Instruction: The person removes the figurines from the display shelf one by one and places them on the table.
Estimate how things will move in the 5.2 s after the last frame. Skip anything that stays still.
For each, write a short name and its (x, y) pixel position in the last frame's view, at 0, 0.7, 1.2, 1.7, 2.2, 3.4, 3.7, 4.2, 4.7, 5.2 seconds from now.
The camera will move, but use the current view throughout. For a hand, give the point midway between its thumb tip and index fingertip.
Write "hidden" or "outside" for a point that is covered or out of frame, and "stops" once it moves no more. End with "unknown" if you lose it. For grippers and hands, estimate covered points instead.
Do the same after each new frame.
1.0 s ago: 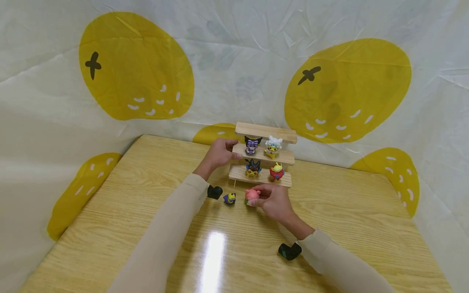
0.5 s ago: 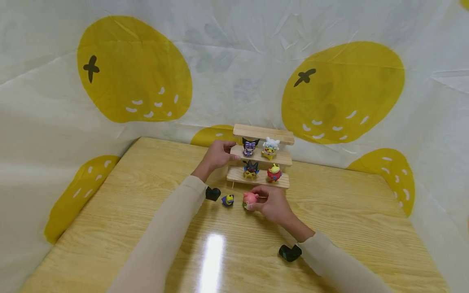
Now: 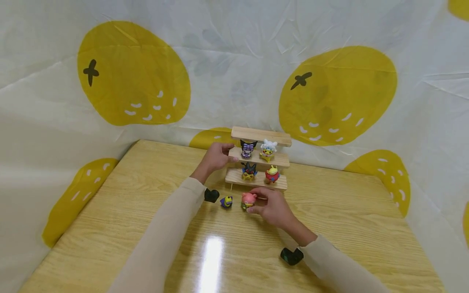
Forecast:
right hand: (254, 203) (268, 196) (276, 180) (280, 170) (282, 160) (278, 146) (277, 148) (274, 147) (275, 148) (280, 146)

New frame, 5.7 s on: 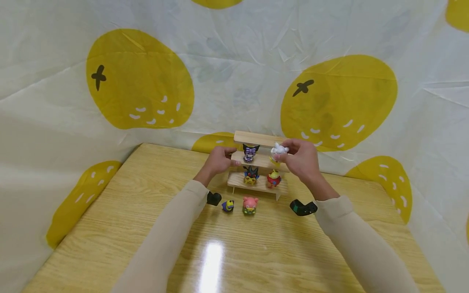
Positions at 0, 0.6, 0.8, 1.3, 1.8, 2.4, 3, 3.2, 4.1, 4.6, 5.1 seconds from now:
white-hooded figurine: (278, 153) (281, 157) (281, 159) (282, 163) (282, 170) (282, 176) (282, 181) (280, 182) (276, 191) (275, 195) (274, 198)
right hand: (285, 152) (288, 157) (288, 159) (288, 163) (288, 170) (288, 176) (287, 182) (285, 183) (281, 191) (280, 196) (279, 199)

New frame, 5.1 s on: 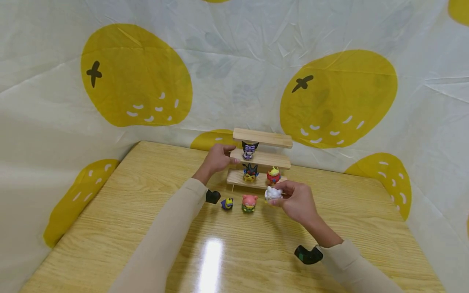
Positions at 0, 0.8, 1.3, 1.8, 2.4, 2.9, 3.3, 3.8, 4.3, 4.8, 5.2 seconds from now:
white-hooded figurine: (273, 195) (271, 197) (270, 198) (268, 202) stops
right hand: (278, 196) (276, 199) (275, 201) (274, 205) (278, 202) (283, 180) (273, 162) (263, 150) (258, 147) stops

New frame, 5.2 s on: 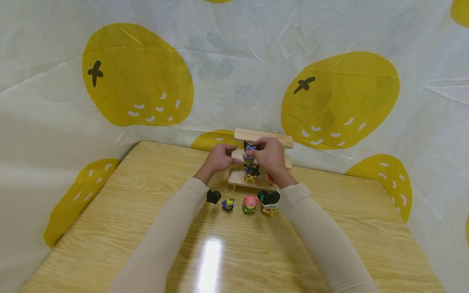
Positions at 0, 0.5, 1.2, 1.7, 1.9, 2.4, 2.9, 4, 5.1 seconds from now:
black-eared purple figurine: (250, 151) (253, 154) (253, 168) (252, 177) (251, 179) (247, 188) (245, 193) (235, 208) (232, 214)
right hand: (256, 149) (258, 151) (257, 169) (257, 178) (256, 181) (252, 188) (251, 193) (240, 209) (236, 215)

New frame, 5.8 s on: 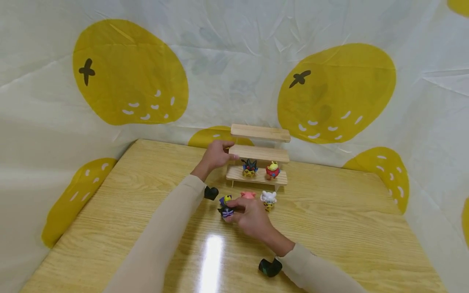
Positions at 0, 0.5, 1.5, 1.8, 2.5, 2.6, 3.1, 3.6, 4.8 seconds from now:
right hand: (232, 214) (232, 217) (249, 196) (254, 191) (278, 173) (281, 171) stops

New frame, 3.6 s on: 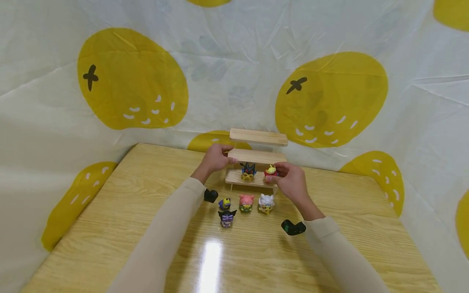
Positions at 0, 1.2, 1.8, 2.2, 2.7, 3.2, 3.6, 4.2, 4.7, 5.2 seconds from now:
red and yellow figurine: (271, 173) (272, 172) (271, 177) (268, 181) (266, 188) (263, 193) (260, 197) (256, 202) (254, 204) (252, 206)
right hand: (277, 171) (279, 171) (277, 177) (275, 182) (273, 188) (269, 193) (266, 198) (262, 203) (260, 205) (256, 208)

